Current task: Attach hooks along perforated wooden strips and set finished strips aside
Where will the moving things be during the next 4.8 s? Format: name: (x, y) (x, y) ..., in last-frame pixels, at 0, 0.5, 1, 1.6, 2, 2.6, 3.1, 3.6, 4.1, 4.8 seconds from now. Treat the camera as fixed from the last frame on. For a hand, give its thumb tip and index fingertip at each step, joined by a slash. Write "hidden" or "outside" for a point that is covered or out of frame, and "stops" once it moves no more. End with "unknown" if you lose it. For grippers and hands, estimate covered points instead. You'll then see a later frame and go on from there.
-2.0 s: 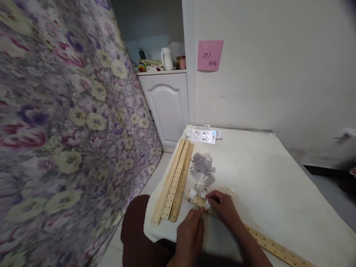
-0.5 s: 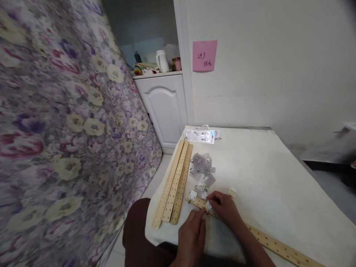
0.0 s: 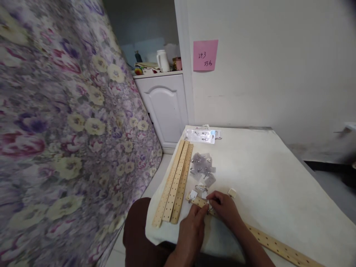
white adhesive hook: (232, 194) (232, 194) (232, 194) (232, 194) (232, 194) (235, 193) (235, 202) (231, 216) (228, 213) (224, 219)
left hand: (200, 220)/(209, 206) (201, 217)/(210, 206) (200, 217)/(210, 206) (199, 217)/(208, 206) (200, 214)/(205, 207) (201, 214)/(205, 207) (218, 212)/(218, 205) (226, 215)/(224, 216) (223, 218)/(228, 221) (219, 209)/(221, 217)
right hand: (212, 201)/(207, 200) (210, 203)/(207, 201) (210, 207)/(207, 202) (211, 203)/(207, 199) (240, 194)/(236, 191) (236, 195)/(236, 193) (236, 202)/(236, 201) (235, 217)/(231, 212) (230, 216)/(222, 206) (228, 224)/(220, 219)

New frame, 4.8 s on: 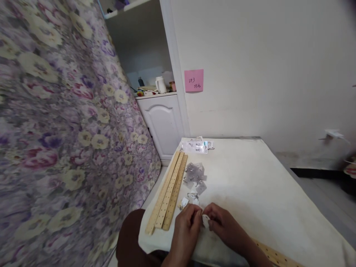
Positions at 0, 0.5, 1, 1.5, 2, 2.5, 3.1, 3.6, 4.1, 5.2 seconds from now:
white adhesive hook: (206, 220) (213, 219) (217, 220) stops
left hand: (202, 210)/(205, 218) (208, 227)/(206, 215) (217, 237)/(212, 234) (213, 245)/(218, 243) (212, 243)/(218, 242) (210, 240)/(217, 234) (210, 239)/(217, 222) stops
right hand: (211, 225)/(203, 220) (215, 217)/(209, 217) (219, 216)/(213, 216) stops

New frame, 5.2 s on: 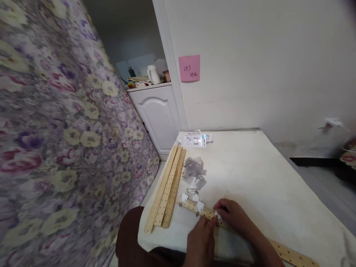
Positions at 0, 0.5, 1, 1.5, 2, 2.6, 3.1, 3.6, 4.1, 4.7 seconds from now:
perforated wooden strip: (228, 227) (228, 227) (228, 227) (228, 227) (228, 227) (228, 227) (235, 229) (233, 225) (232, 229) (235, 230)
left hand: (210, 235)/(218, 217) (210, 231)/(216, 216) (209, 232)/(217, 216) (209, 230)/(219, 217) (209, 230)/(219, 216) (208, 230)/(218, 217) (207, 227)/(212, 213) (206, 229)/(210, 222) (206, 233)/(211, 230) (185, 195)/(191, 194)
right hand: (220, 210)/(215, 211) (220, 210)/(215, 211) (220, 211)/(215, 211) (222, 215)/(215, 211) (222, 217)/(216, 211) (223, 215)/(214, 204) (245, 245)/(238, 228) (243, 236)/(239, 227) (243, 241)/(238, 233) (237, 225)/(237, 223)

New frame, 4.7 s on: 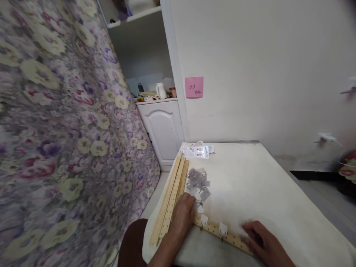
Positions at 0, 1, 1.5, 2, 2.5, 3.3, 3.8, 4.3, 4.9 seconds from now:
white adhesive hook: (196, 200) (223, 211) (239, 234) (242, 235) (244, 236) (247, 237) stops
left hand: (192, 205)/(198, 204) (227, 210)/(225, 210) (243, 235)/(239, 230) outside (241, 265)/(246, 263) (248, 261)/(254, 259) (245, 260)/(251, 256) (248, 260)/(251, 252) (248, 253)/(249, 248)
right hand: (245, 237)/(245, 235) (239, 218)/(237, 218) (238, 231)/(242, 232) (244, 231)/(245, 232) (247, 231)/(243, 231) (250, 232)/(245, 233) stops

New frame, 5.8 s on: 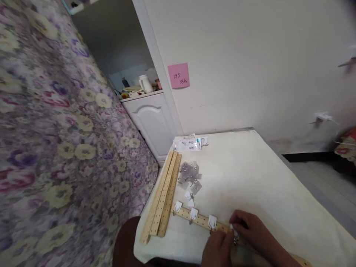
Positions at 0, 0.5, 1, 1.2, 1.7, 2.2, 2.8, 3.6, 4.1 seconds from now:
perforated wooden strip: (228, 229) (228, 229) (228, 229) (228, 229) (228, 229) (228, 229) (228, 229) (233, 245) outside
left hand: (232, 243)/(235, 239) (229, 235)/(233, 245) (232, 244)/(236, 233) (229, 245)/(237, 233) (230, 248)/(237, 232) (230, 248)/(237, 233) (227, 250)/(234, 230) (196, 217)/(201, 216) (191, 201)/(194, 204)
right hand: (236, 227)/(232, 227) (237, 226)/(232, 227) (237, 225)/(233, 226) (237, 225)/(233, 226) (239, 234)/(234, 229) (240, 236)/(235, 230) (245, 232)/(236, 222) (254, 252)/(248, 236) (249, 222)/(249, 224)

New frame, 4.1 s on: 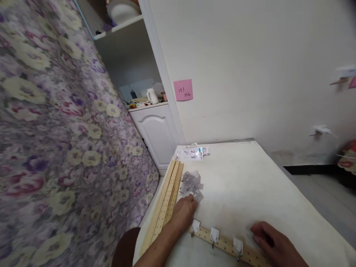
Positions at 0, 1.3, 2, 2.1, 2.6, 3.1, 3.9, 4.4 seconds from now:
white adhesive hook: (192, 200) (256, 224) (256, 237) (257, 238) (252, 235) (261, 237) (270, 253) (270, 254)
left hand: (194, 212)/(197, 215) (257, 226)/(258, 225) (257, 238)/(253, 243) (258, 240)/(254, 244) (247, 233)/(248, 240) (254, 232)/(259, 235) outside outside
right hand: (253, 236)/(253, 238) (253, 227)/(251, 224) (263, 230)/(260, 229) (264, 231)/(263, 230) (259, 234)/(265, 244) (263, 241)/(260, 235) (274, 249)/(271, 248) (273, 247)/(266, 245)

